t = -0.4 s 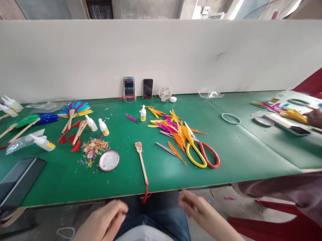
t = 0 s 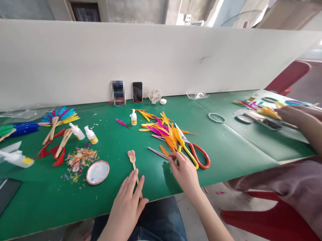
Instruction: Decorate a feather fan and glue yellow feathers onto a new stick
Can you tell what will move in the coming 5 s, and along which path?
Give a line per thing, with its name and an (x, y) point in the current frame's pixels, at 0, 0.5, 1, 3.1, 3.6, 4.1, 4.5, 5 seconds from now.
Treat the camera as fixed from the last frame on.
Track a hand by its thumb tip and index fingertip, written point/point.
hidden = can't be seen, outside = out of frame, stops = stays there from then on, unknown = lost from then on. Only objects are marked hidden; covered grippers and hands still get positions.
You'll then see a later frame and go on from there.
thin flat gray stick: (158, 154) (160, 153) (151, 197) hidden hidden hidden hidden hidden
pile of orange, magenta and yellow feathers: (164, 131) (164, 131) (164, 131) (164, 131) (164, 131) (163, 129) (164, 135) (163, 142)
left hand: (144, 195)/(145, 177) (148, 203)/(146, 179) (145, 196)/(149, 187) unknown
right hand: (169, 157)/(167, 158) (168, 156)/(166, 159) (155, 199)/(152, 200) (175, 141)/(174, 144) (175, 138)/(173, 139) (151, 132)/(148, 129) (147, 132)/(144, 132) (153, 139)/(159, 131)

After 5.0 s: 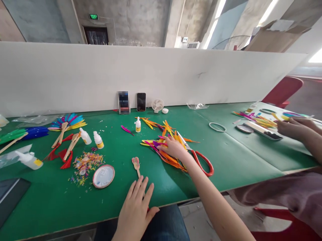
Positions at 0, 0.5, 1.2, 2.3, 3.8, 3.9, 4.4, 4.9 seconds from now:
pale yellow feather: hidden (150, 136) (149, 136) (154, 136) (149, 156) (153, 158) (160, 163) (153, 167)
small bunch of yellow feathers: hidden hidden hidden (149, 124) (149, 124) (148, 124) (148, 125) (152, 134)
left hand: (157, 203)/(154, 184) (156, 203)/(153, 184) (156, 204)/(153, 185) (151, 202)/(149, 186) (156, 178)/(151, 164) (162, 183)/(156, 166) (168, 191)/(165, 171) (145, 154)/(146, 147)
right hand: (158, 145)/(163, 138) (162, 140)/(163, 138) (155, 140)/(153, 141) (155, 142)/(157, 146) (153, 130)/(152, 129) (151, 129)/(152, 128) (153, 129)/(153, 129) (159, 131)/(163, 136)

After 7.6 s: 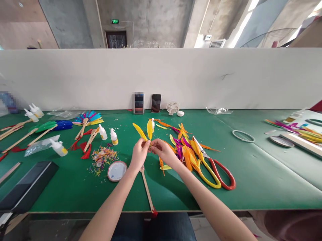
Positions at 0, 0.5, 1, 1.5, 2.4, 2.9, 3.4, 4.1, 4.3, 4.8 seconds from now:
small bunch of yellow feathers: (144, 132) (140, 133) (145, 132) (145, 133) (146, 128) (143, 128) (139, 125) (146, 124) (146, 125) (139, 131)
left hand: (150, 140)/(149, 145) (148, 141)/(148, 144) (152, 143)/(151, 147) (150, 142)/(149, 148) (148, 138)/(149, 141) (147, 137)/(148, 142) (140, 139)/(140, 143) (144, 144)/(144, 147) (143, 143)/(142, 147) (138, 142)/(135, 149)
right hand: (151, 147)/(152, 147) (153, 143)/(154, 144) (153, 143)/(154, 144) (151, 144)/(154, 150) (151, 143)/(152, 147) (145, 145)/(149, 151) (146, 138)/(149, 142) (144, 138)/(145, 142) (147, 137)/(145, 139) (144, 146)/(147, 150)

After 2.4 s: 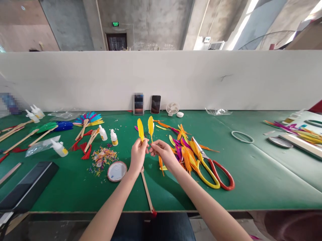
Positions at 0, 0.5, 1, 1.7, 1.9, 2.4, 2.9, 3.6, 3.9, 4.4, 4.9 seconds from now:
small bunch of yellow feathers: (145, 129) (143, 128) (139, 126) (145, 125) (146, 125) (138, 132) (142, 137) (142, 139) (142, 136) (141, 137) (140, 138)
left hand: (147, 139)/(149, 142) (146, 138)/(148, 143) (139, 139)/(140, 144) (144, 144)/(144, 147) (143, 144)/(142, 147) (138, 142)/(135, 149) (147, 149)/(142, 154) (140, 145)/(138, 151) (141, 143)/(138, 150) (141, 146)/(141, 152) (142, 144)/(140, 150)
right hand: (151, 144)/(152, 148) (144, 146)/(149, 151) (146, 138)/(149, 143) (144, 139)/(144, 142) (146, 138)/(144, 140) (144, 147)/(147, 150) (141, 142)/(146, 149) (145, 142)/(146, 145) (145, 141)/(147, 144) (142, 142)/(145, 147) (141, 142)/(143, 146)

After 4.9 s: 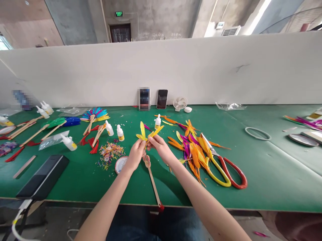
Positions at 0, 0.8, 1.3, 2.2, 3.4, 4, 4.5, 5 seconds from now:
small bunch of yellow feathers: (146, 133) (149, 132) (149, 132) (150, 136) (147, 134) (153, 132) stops
left hand: (148, 139)/(146, 145) (150, 139)/(148, 145) (153, 141)/(150, 145) (154, 145)/(152, 150) (159, 151)/(153, 157) (159, 146)/(153, 151) (155, 143)/(151, 149) (151, 143)/(150, 146)
right hand: (148, 137)/(149, 141) (151, 135)/(153, 140) (154, 134)/(155, 138) (154, 135)/(155, 142) (148, 139)/(153, 145) (152, 135)/(156, 142) stops

